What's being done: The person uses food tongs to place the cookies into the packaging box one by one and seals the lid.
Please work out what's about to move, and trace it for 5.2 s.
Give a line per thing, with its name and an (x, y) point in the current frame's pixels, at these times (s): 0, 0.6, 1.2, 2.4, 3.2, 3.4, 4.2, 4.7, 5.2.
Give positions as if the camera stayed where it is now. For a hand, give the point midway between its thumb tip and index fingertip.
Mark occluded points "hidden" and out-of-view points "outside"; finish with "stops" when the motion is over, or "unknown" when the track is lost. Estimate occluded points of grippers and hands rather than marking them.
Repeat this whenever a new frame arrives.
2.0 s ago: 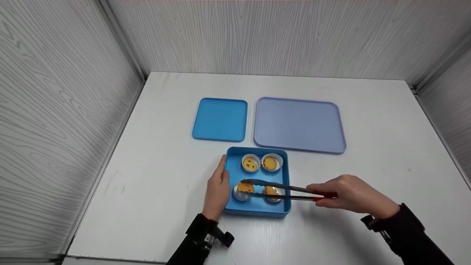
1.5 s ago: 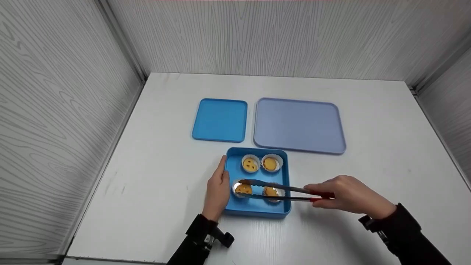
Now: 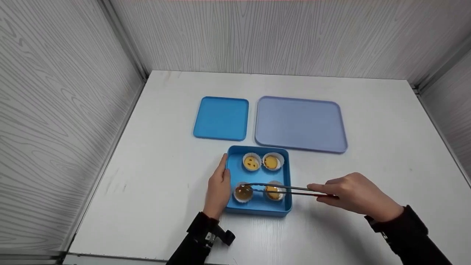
metal tongs with red handles: (291, 191) (300, 182) (347, 141) (370, 151) (368, 157) stops
right hand: (310, 192) (318, 185) (353, 157) (369, 163) (361, 166) (364, 159) (362, 146) (355, 144) (350, 145)

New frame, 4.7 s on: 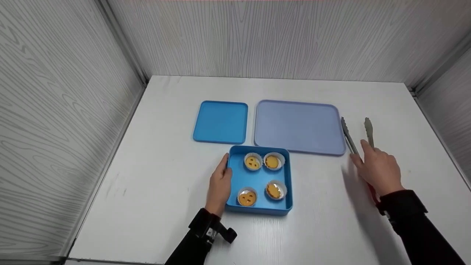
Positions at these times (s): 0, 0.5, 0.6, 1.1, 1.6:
left hand: (226, 156) (226, 156) (225, 155) (210, 143) (207, 135)

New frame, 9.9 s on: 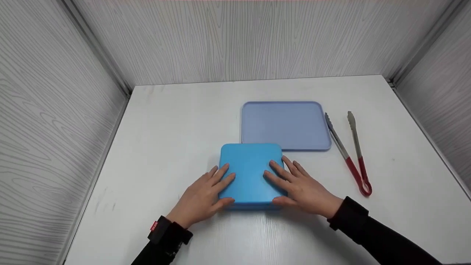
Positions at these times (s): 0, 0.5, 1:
left hand: (231, 183) (229, 170) (229, 171)
right hand: (267, 183) (267, 173) (267, 173)

